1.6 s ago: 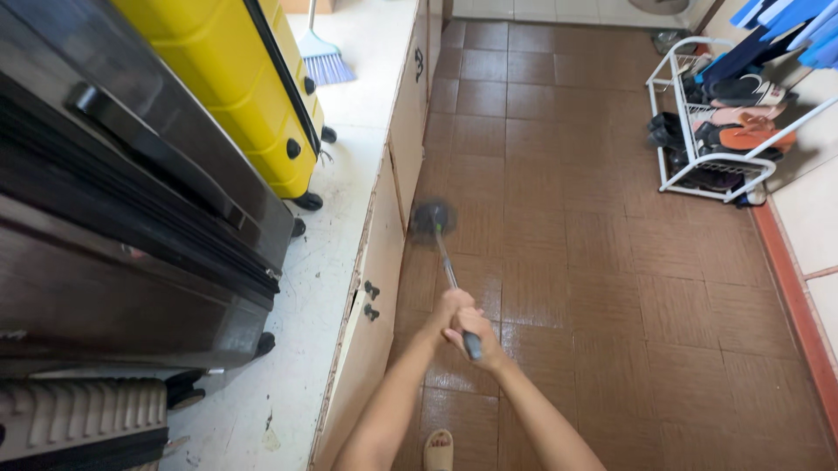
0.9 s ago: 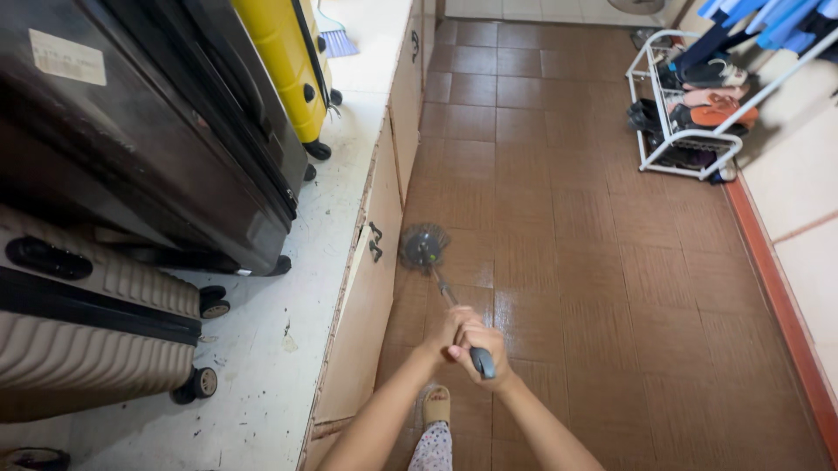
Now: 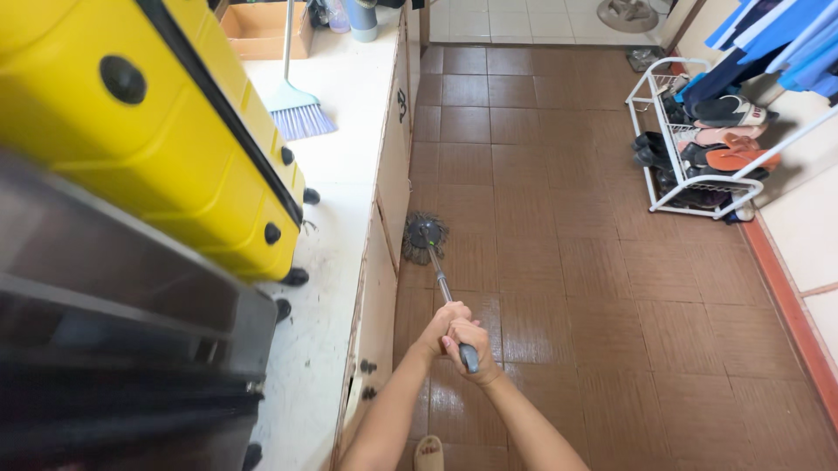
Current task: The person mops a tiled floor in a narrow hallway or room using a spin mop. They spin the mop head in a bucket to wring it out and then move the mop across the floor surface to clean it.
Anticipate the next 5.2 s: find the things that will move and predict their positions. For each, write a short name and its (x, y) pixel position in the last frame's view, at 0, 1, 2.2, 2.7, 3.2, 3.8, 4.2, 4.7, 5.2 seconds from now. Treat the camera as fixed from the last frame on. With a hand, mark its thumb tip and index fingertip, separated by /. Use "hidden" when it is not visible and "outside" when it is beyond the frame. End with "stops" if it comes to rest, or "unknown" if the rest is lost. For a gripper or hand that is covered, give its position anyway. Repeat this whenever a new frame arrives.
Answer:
spin mop with round gray head and metal handle: (426, 235) (443, 231) (466, 226) (461, 206) (504, 275) (522, 281) (541, 238) (516, 277) (518, 230)
left hand: (475, 325)/(462, 329) (506, 308)/(495, 305) (495, 324)/(496, 321) (485, 335)/(481, 328) (561, 337)/(567, 327) (562, 359)/(556, 348) (531, 345)/(523, 340) (549, 354)/(542, 354) (535, 343)/(531, 337)
right hand: (445, 337)/(456, 348) (486, 298)/(496, 308) (464, 342)/(486, 345) (458, 358)/(476, 355) (558, 331)/(562, 343) (548, 350)/(556, 365) (502, 350)/(518, 359) (526, 367)/(545, 380) (504, 353)/(518, 362)

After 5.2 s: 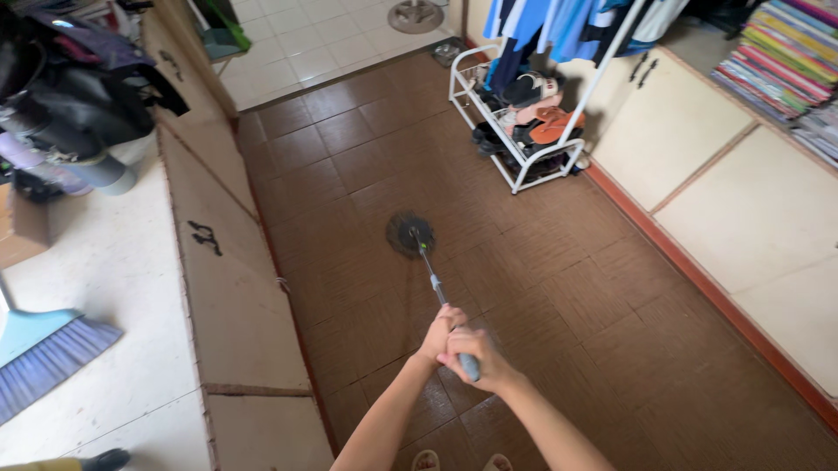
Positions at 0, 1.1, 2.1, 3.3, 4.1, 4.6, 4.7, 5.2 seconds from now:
spin mop with round gray head and metal handle: (412, 235) (516, 246) (517, 223) (576, 207) (600, 241) (569, 309) (570, 347) (637, 349)
left hand: (470, 331)/(466, 327) (522, 328)/(511, 323) (510, 327)/(511, 331) (591, 305)/(590, 300) (610, 348)/(603, 340) (566, 427)/(551, 419) (568, 444)/(562, 438) (572, 458)/(564, 450)
right hand: (439, 356)/(453, 360) (492, 314)/(504, 328) (469, 327)/(481, 340) (575, 290)/(588, 305) (607, 322)/(605, 342) (549, 395)/(544, 416) (560, 418)/(553, 441) (549, 445)/(554, 465)

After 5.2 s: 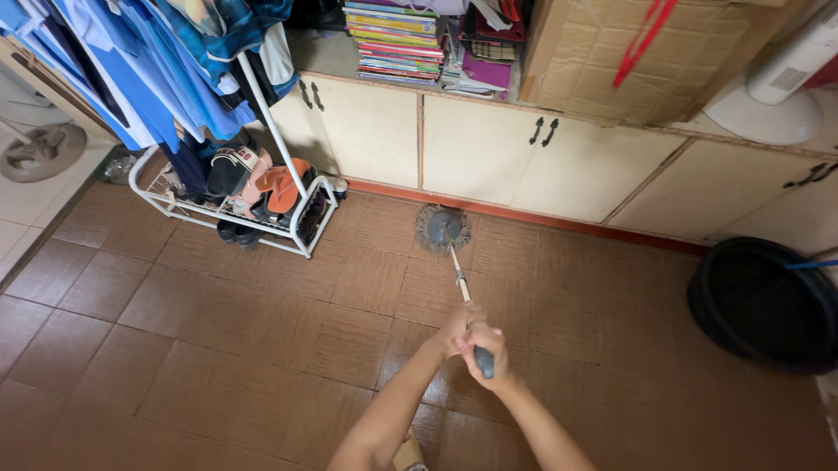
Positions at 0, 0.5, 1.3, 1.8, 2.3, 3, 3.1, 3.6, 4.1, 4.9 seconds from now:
spin mop with round gray head and metal handle: (445, 229) (472, 235) (355, 246) (279, 352) (221, 318) (67, 388) (68, 426) outside outside outside
left hand: (485, 327)/(478, 328) (529, 299)/(525, 305) (445, 285)/(442, 292) (395, 329)/(390, 321) (340, 339)/(340, 342) (237, 328)/(242, 340) (218, 337)/(224, 345) (171, 412)/(170, 419) (60, 417)/(67, 429) (58, 399)/(51, 417)
right hand: (459, 341)/(472, 349) (522, 309)/(530, 319) (424, 325)/(442, 323) (370, 369)/(385, 360) (325, 396)/(333, 378) (220, 378)/(231, 360) (180, 384)/(196, 363) (138, 469)/(146, 448) outside outside

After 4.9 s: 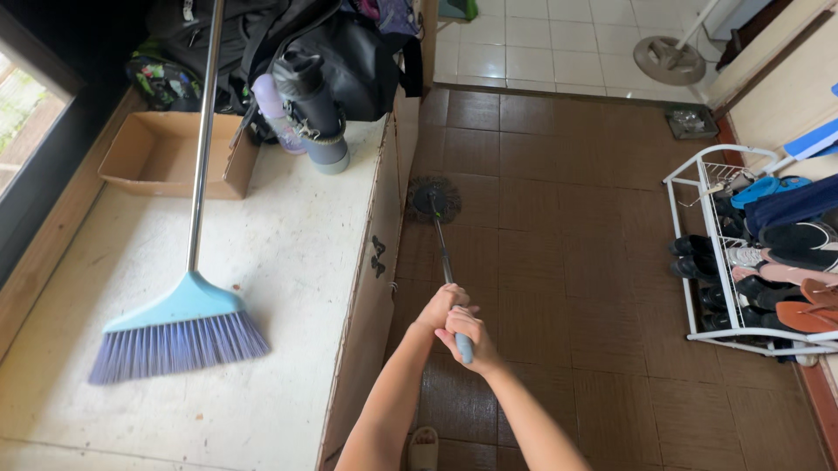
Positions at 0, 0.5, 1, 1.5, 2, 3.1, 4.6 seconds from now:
spin mop with round gray head and metal handle: (433, 200) (435, 217) (435, 261) (451, 240) (480, 206) (471, 294) (585, 363)
left hand: (474, 310)/(459, 311) (467, 307)/(452, 318) (489, 322)/(478, 328) (521, 313)/(506, 318) (504, 331)/(495, 327) (515, 355)/(507, 352) (611, 465)/(606, 451)
right hand: (436, 331)/(454, 336) (430, 345)/(448, 349) (459, 344)/(476, 351) (494, 329)/(506, 337) (473, 353)/(488, 358) (480, 379)/(503, 382) (600, 468)/outside

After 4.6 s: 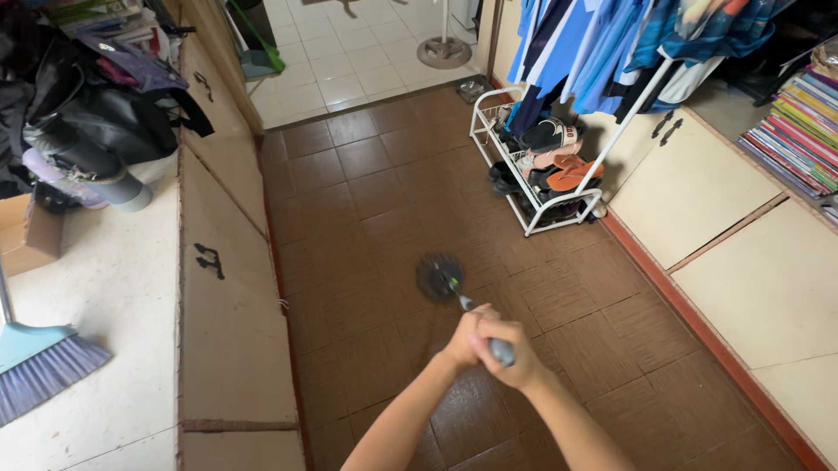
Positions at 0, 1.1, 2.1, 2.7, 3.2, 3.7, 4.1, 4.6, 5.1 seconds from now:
spin mop with round gray head and metal handle: (441, 276) (513, 269) (510, 190) (503, 159) (482, 102) (466, 119) (428, 112) (360, 95) (334, 111)
left hand: (501, 345)/(493, 337) (546, 366)/(543, 358) (535, 291)/(525, 290) (573, 194)/(569, 187) (528, 173)/(526, 172) (527, 153)/(523, 153) (480, 147)/(483, 150) (439, 155)/(434, 155) (399, 141)/(397, 147)
right hand: (473, 338)/(483, 344) (522, 366)/(533, 375) (506, 296)/(523, 298) (557, 177)/(567, 181) (523, 159)/(535, 157) (531, 132)/(540, 136) (496, 129)/(505, 125) (440, 137)/(448, 130) (388, 115)/(400, 115)

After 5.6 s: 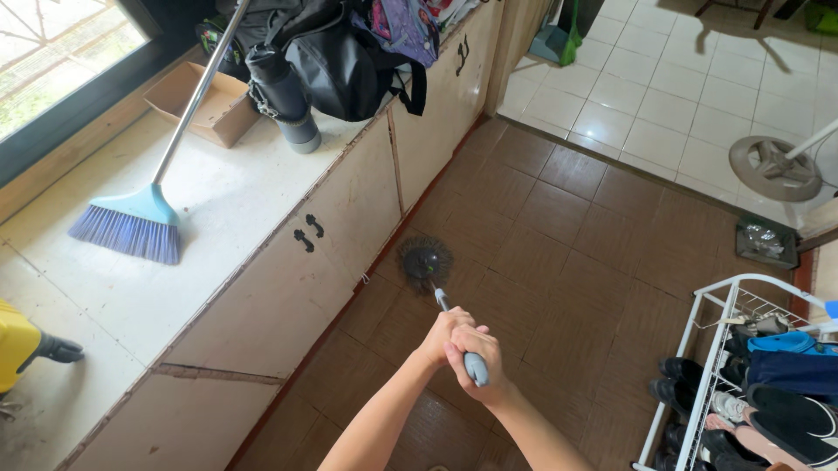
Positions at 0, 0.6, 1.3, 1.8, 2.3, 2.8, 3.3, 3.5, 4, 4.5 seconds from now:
spin mop with round gray head and metal handle: (424, 263) (469, 168) (467, 135) (443, 133) (447, 164) (461, 192) (473, 212) (443, 265) (488, 258) (579, 315)
left hand: (486, 329)/(470, 338) (505, 251)/(491, 253) (513, 203)/(497, 211) (470, 242)/(457, 242) (487, 246)/(476, 239) (514, 280)/(492, 284) (479, 330)/(473, 331) (475, 382)/(465, 373) (466, 383)/(468, 376) (535, 443)/(537, 437)
right hand: (450, 344)/(463, 355) (478, 252)/(490, 256) (488, 185)/(497, 195) (429, 227)/(436, 230) (459, 208)/(463, 217) (476, 265)/(484, 273) (436, 336)/(446, 347) (436, 367)/(442, 378) (407, 383)/(415, 396) (495, 422)/(502, 443)

